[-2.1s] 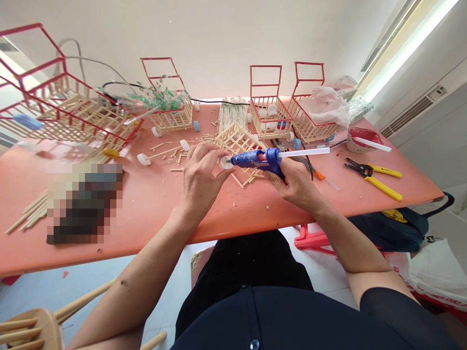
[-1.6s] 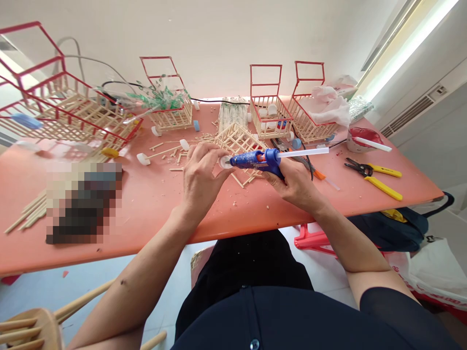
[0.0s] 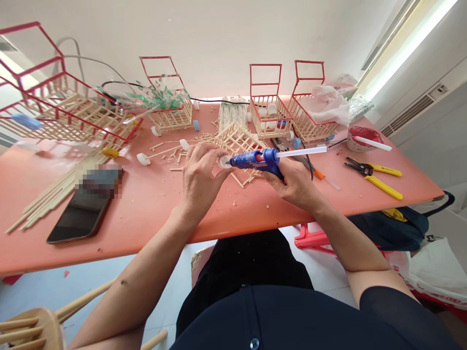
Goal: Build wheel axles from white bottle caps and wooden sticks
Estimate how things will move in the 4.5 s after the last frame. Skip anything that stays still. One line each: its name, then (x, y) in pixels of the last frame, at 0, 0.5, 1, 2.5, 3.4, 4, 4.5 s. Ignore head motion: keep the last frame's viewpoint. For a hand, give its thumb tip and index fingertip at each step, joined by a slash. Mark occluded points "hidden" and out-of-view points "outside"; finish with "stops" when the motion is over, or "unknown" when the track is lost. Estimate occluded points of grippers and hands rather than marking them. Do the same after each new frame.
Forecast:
blue hot glue gun: (260, 159) (259, 160) (260, 159) (260, 158) (259, 159) (260, 157) (270, 153)
right hand: (260, 172)/(272, 176) (260, 172)/(270, 177) (261, 170)/(271, 175) (260, 170)/(270, 174) (258, 172)/(266, 175) (261, 169)/(271, 174) (269, 167)/(271, 170)

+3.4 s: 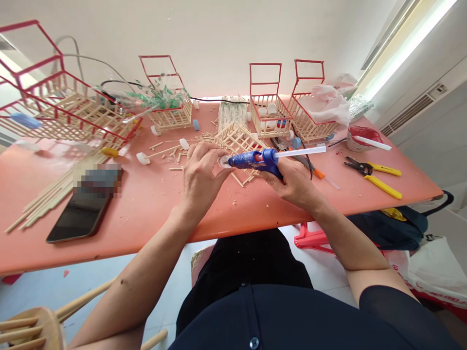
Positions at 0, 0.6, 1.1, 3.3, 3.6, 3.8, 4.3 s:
blue hot glue gun: (259, 158) (260, 157) (270, 153) (315, 170) stops
white bottle cap: (225, 161) (226, 162) (224, 158) (155, 159) (160, 160) (164, 161) (208, 183)
wooden stick with a white cap wheel: hidden hidden hidden (229, 167) (224, 171) (219, 154) (222, 147)
left hand: (234, 162)/(229, 158) (232, 162)/(229, 157) (226, 159)/(223, 154) (170, 160)/(152, 153) (172, 161)/(159, 154) (175, 163)/(163, 158) (218, 185)/(208, 177)
right hand: (258, 172)/(266, 174) (261, 169)/(271, 174) (269, 167)/(271, 169) (236, 182)/(234, 181) (238, 180)/(232, 177) (228, 172)/(230, 173) (209, 167)/(215, 169)

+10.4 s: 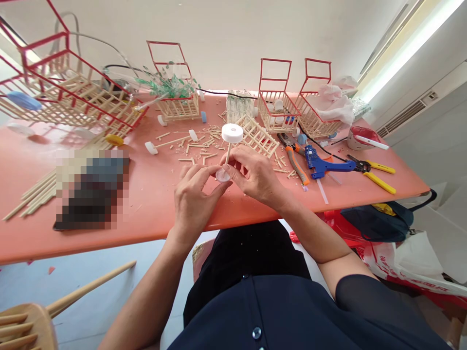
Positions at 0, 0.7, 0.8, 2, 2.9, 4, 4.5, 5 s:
white bottle cap: (223, 175) (224, 176) (224, 176) (225, 178) (224, 174) (225, 172) (225, 174) (231, 167)
wooden stick with a white cap wheel: (228, 153) (228, 155) (227, 154) (228, 154) (233, 149) (236, 146) (235, 147) (247, 139)
left hand: (226, 177)/(223, 173) (227, 178)/(225, 173) (227, 178)/(225, 173) (224, 181)/(226, 174) (227, 178)/(219, 163) (230, 181)/(217, 159) (228, 178)/(220, 166) (227, 180)/(220, 163)
right hand: (224, 166)/(225, 171) (224, 165)/(231, 172) (224, 165)/(231, 173) (225, 164)/(229, 174) (225, 159)/(231, 169) (227, 159)/(232, 166) (222, 159)/(233, 168) (235, 141)/(238, 154)

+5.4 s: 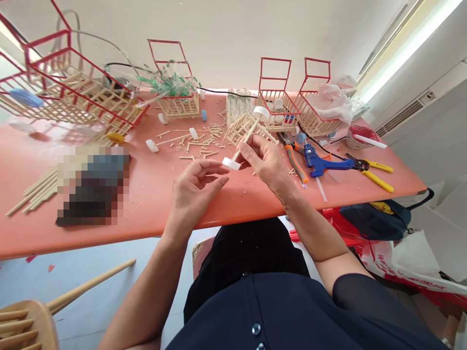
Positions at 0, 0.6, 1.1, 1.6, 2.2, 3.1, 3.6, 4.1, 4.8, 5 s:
white bottle cap: (231, 164) (235, 157) (233, 160) (231, 163) (229, 164) (226, 164) (226, 163) (210, 154) (199, 147) (206, 149)
wooden stick with a white cap wheel: (247, 137) (252, 136) (252, 135) (249, 135) (249, 137) (249, 140) (248, 140) (249, 150) (226, 184) (228, 184)
left hand: (230, 178)/(222, 167) (228, 174)/(220, 168) (247, 172)/(224, 158) (240, 168)/(227, 159) (240, 169)/(227, 160) (239, 166)/(223, 161) (239, 167)/(223, 161) (219, 160)/(211, 143) (198, 152)/(201, 142) (214, 158)/(201, 145)
right hand: (234, 138)/(239, 152) (241, 133)/(243, 151) (239, 134)/(244, 151) (234, 141)/(242, 155) (235, 141)/(242, 153) (236, 141)/(240, 149) (235, 141)/(239, 148) (230, 152)/(224, 155) (225, 174)/(205, 175) (217, 175)/(217, 175)

